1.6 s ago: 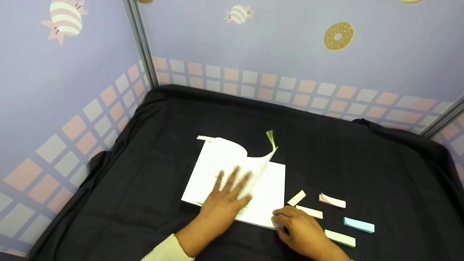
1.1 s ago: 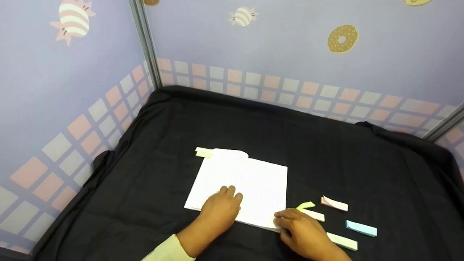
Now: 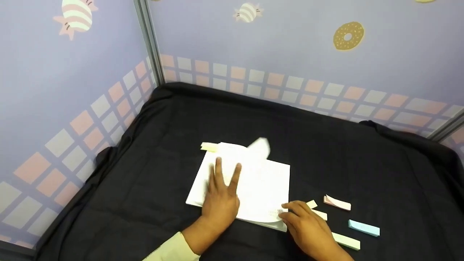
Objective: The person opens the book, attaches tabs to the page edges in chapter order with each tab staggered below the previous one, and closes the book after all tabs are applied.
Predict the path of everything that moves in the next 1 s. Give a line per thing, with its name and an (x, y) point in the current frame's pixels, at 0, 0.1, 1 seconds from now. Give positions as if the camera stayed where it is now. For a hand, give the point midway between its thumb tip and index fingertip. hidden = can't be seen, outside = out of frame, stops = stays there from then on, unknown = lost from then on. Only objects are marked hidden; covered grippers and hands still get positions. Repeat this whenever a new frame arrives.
left hand: (236, 178) (238, 182) (248, 187)
right hand: (279, 214) (279, 216) (279, 203)

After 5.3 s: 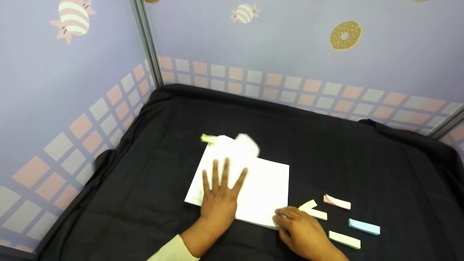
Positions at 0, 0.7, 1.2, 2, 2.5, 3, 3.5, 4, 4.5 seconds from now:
left hand: (238, 182) (244, 210) (240, 181) (244, 208) (241, 180) (242, 206) (247, 199) (240, 180) (242, 206)
right hand: (273, 220) (276, 210) (276, 209) (277, 211) (275, 216) (276, 216) (276, 207) (276, 217) (276, 217)

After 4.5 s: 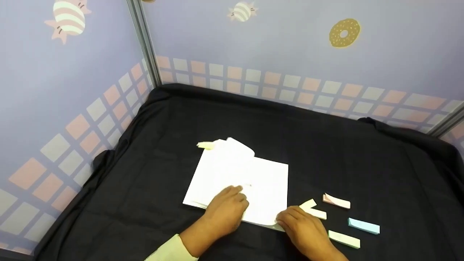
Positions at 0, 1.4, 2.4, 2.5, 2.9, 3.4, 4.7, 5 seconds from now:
left hand: (241, 206) (240, 187) (241, 206) unknown
right hand: (275, 217) (274, 221) (339, 203) (345, 205) (352, 218) stops

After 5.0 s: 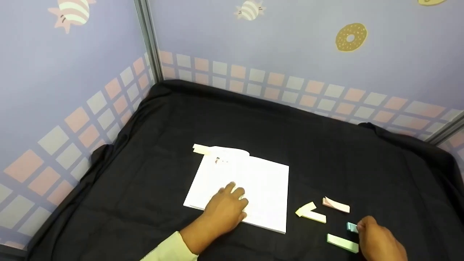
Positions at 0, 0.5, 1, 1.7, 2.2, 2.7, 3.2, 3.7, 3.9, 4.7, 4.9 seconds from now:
blue sticky tab: (354, 228) (312, 195) (294, 178) (293, 179) (293, 178) (293, 178) (291, 179) (208, 155) stops
right hand: (354, 223) (310, 188) (289, 171) (285, 173) (285, 173) (283, 173) (282, 188) (301, 214) (293, 219) (275, 221) (276, 217)

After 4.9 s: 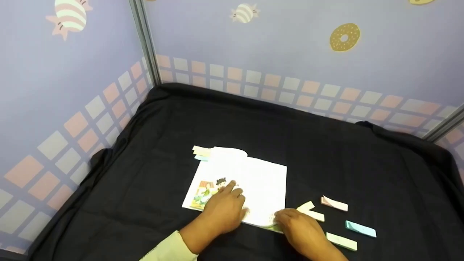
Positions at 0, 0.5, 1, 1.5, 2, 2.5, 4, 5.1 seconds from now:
left hand: (241, 203) (243, 189) (238, 198) (234, 180) (235, 206) (243, 197) (236, 188) (237, 195)
right hand: (274, 217) (275, 206) (273, 210) (268, 210) (274, 220) (274, 204) (275, 212) (274, 212)

